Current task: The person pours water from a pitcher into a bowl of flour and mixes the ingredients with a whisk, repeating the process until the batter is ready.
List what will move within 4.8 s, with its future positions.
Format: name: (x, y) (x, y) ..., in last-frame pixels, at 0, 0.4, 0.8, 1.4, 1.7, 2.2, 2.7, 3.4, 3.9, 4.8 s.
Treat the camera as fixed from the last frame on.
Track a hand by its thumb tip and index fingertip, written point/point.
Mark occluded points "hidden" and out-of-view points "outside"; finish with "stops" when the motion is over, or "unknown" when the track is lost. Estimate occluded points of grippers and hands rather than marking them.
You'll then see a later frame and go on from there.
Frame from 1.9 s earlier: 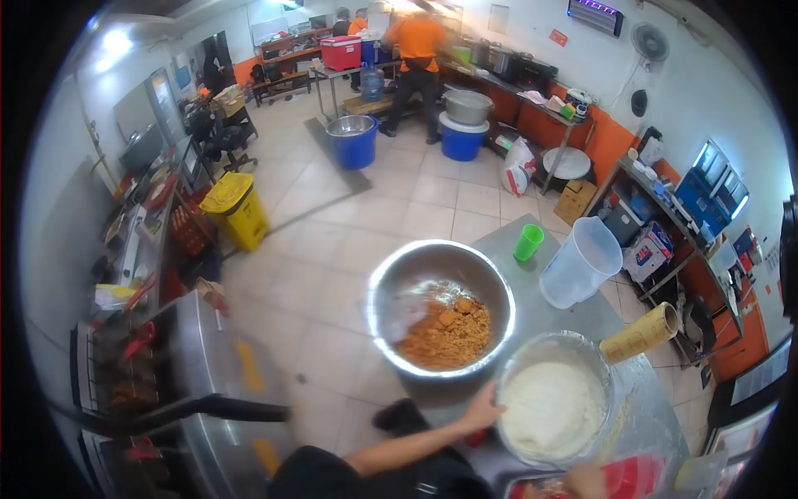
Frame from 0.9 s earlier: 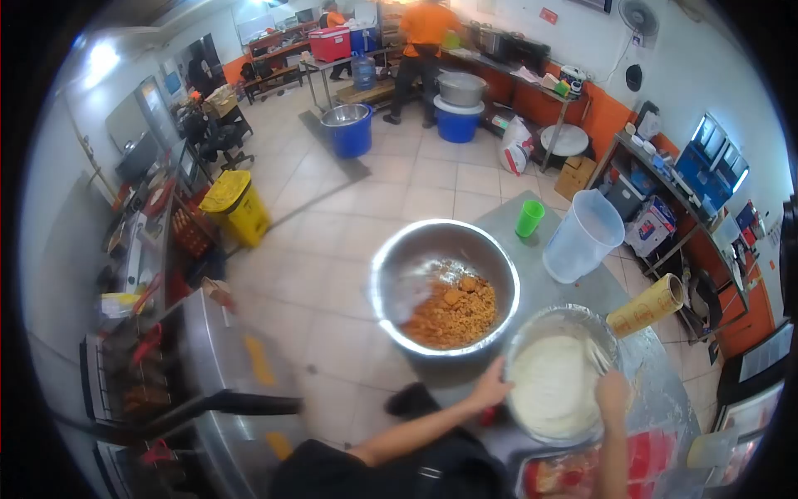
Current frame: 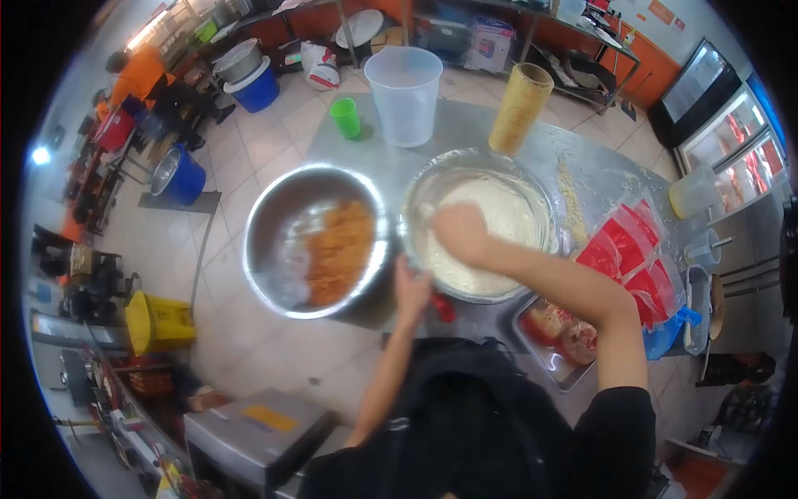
metal tongs with red grips: (428, 215) (503, 222) (514, 235) (529, 253) (516, 200) (515, 267) (514, 235) (507, 274) (455, 254) (525, 266)
left hand: (429, 268)/(410, 249) (429, 269)/(409, 249) (428, 270)/(413, 251) (430, 275)/(414, 254) (440, 281)/(423, 260) (437, 280)/(417, 262) (434, 279)/(415, 260) (433, 278)/(414, 260) (434, 279)/(416, 259) (421, 274)/(406, 253)
right hand: (454, 229)/(456, 229) (515, 208)/(518, 196) (415, 206)/(413, 204) (551, 240)/(553, 237) (530, 198)/(532, 198) (535, 274)/(541, 269) (528, 253)/(532, 253) (534, 281)/(538, 279) (483, 267)/(486, 264) (547, 267)/(554, 264)

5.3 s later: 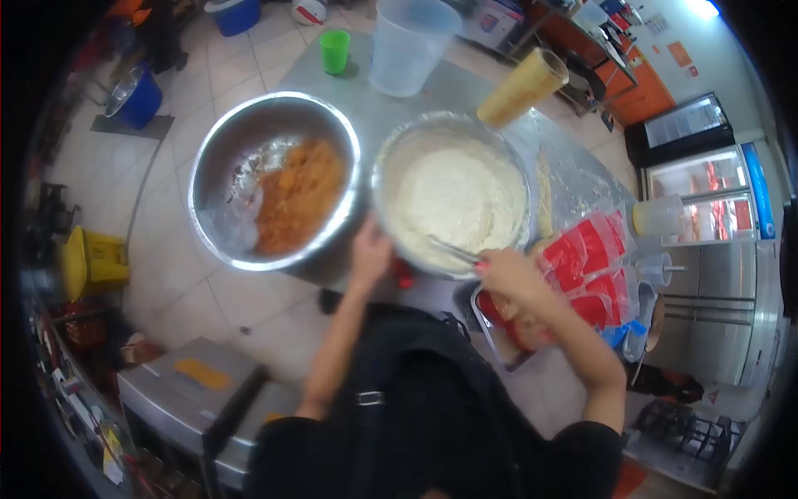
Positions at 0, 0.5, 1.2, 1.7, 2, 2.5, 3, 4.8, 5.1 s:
metal tongs with red grips: (456, 253) (479, 234) (460, 209) (451, 202) (514, 212) (495, 242) (491, 221) (442, 193) (475, 188)
right hand: (487, 258)/(491, 256) (499, 239)/(503, 238) (488, 227)/(490, 227) (479, 219)/(482, 218) (532, 215)/(534, 216) (516, 244)/(526, 247) (504, 233)/(509, 233) (464, 211)/(469, 209) unknown

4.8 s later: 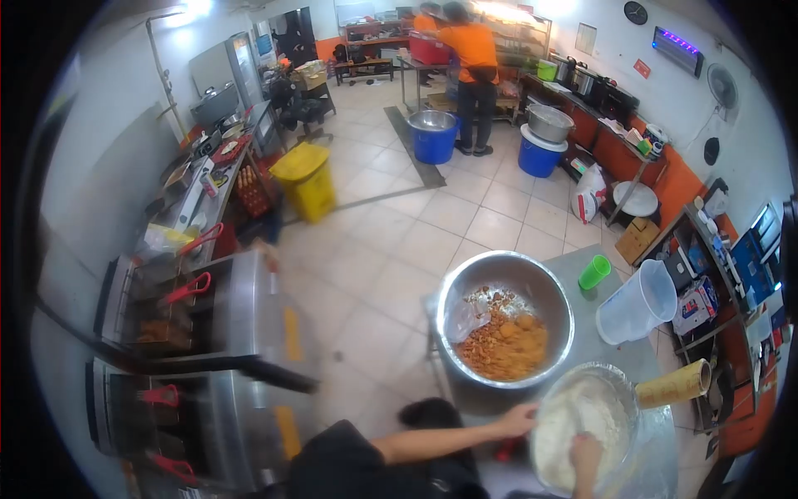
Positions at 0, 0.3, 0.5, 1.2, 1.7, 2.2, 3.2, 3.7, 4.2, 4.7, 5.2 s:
metal tongs with red grips: (579, 422) (597, 433) (609, 440) (600, 427) (577, 442) (549, 458) hidden hidden (567, 441) (595, 447) (586, 449)

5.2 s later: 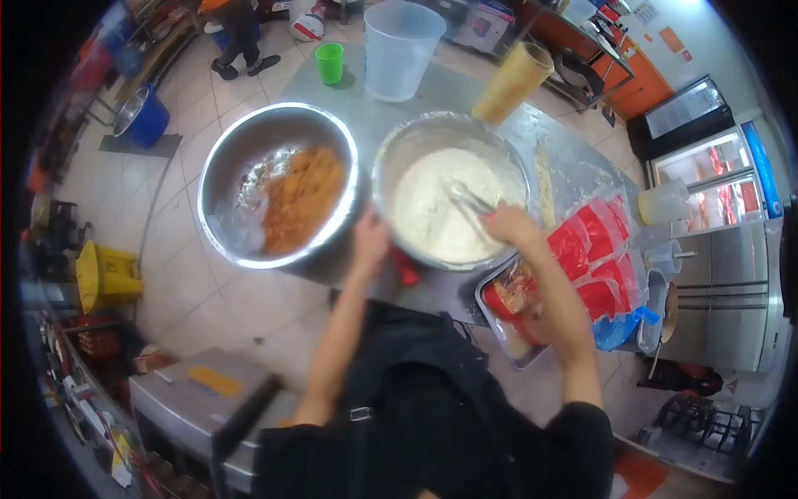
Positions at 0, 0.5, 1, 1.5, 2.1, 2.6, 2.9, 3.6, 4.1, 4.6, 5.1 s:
metal tongs with red grips: (473, 205) (479, 201) (476, 220) (477, 228) (485, 232) (482, 232) (484, 232) (485, 231) (516, 220) (454, 197) (469, 181)
clear plastic pitcher: (400, 50) (400, 50) (400, 50) (409, 47) (428, 31) (386, 124) (382, 137) (384, 129) (359, 88) (342, 103) (301, 141)
left hand: (390, 214)/(381, 192) (408, 200)/(390, 177) (436, 67)/(410, 63) (421, 27)/(412, 28) outside (469, 72)/(460, 27) (455, 103)/(460, 70) (455, 87)/(445, 51) outside (304, 20)/(286, 13) (204, 91)/(170, 108)
right hand: (485, 215)/(502, 213) (483, 221)/(503, 211) (480, 231)/(492, 230) (473, 223)/(497, 217) (482, 237)/(505, 232) (493, 257)/(512, 249) (490, 258)/(509, 249) (494, 257)/(510, 250) (529, 242)/(538, 241) (464, 215)/(473, 210) (504, 218)/(514, 213)

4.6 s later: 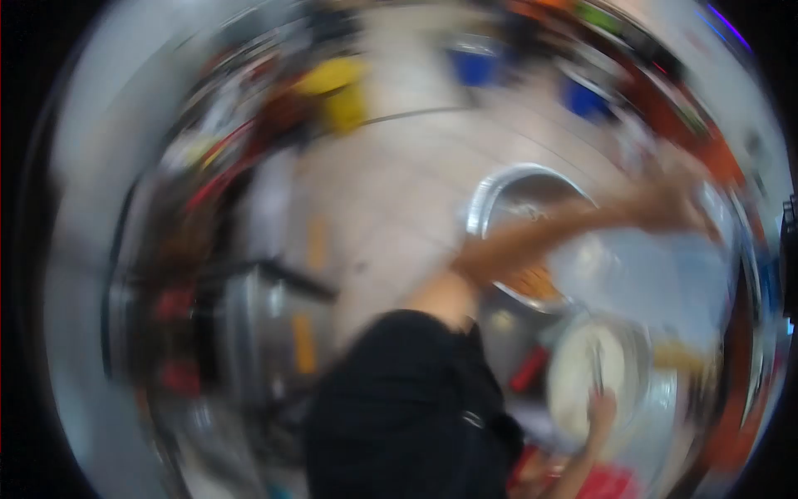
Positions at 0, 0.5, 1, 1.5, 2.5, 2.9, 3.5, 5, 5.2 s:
metal tongs with red grips: (597, 372) (613, 374) (629, 376) (596, 386) (618, 388) (587, 376) (619, 358) (604, 376) (620, 384)
clear plastic pitcher: (648, 268) (621, 266) (662, 204) (708, 258) (662, 263) stops
left hand: (700, 239)/(693, 214) (667, 218)/(645, 188) (682, 155)/(667, 147) (721, 223)/(705, 218) (609, 303)/(609, 283) (584, 312)/(594, 297) (587, 314)/(598, 300) (586, 311)/(595, 297) (579, 308)/(587, 297)
right hand: (589, 388)/(594, 391) (598, 417)/(605, 421) (627, 393)/(629, 397) (596, 407)/(596, 409) (617, 403)/(615, 413) (589, 395)/(589, 397) (616, 373)/(613, 382) (612, 388)/(604, 401) (614, 395)/(610, 406)

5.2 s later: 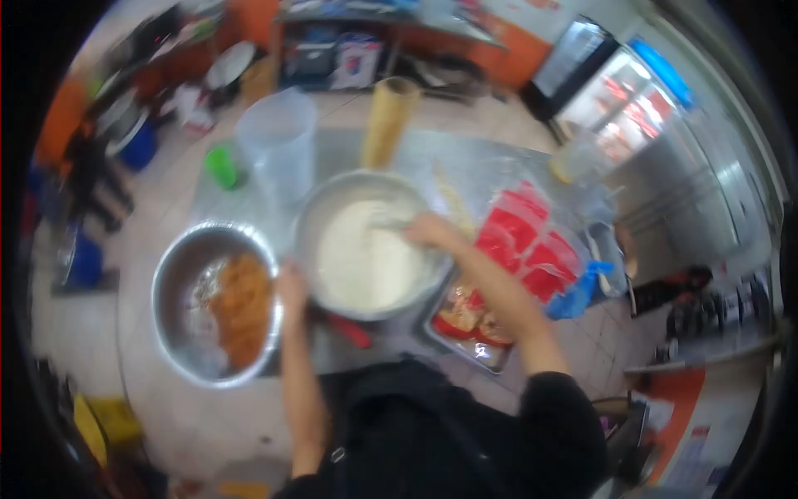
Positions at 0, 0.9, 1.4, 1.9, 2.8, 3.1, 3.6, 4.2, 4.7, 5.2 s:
metal tongs with red grips: (393, 225) (380, 286) (358, 224) (430, 222) (384, 240) (388, 234) (397, 238) (371, 259) (383, 240) (375, 233)
right hand: (403, 234)/(416, 237) (411, 286)/(416, 286) (386, 233)/(389, 232) (446, 224)/(454, 220) (409, 242)/(419, 242) (411, 240)/(417, 236) (413, 241)/(421, 241) (393, 255)/(398, 257) (402, 248)/(411, 250) (397, 243)/(404, 246)

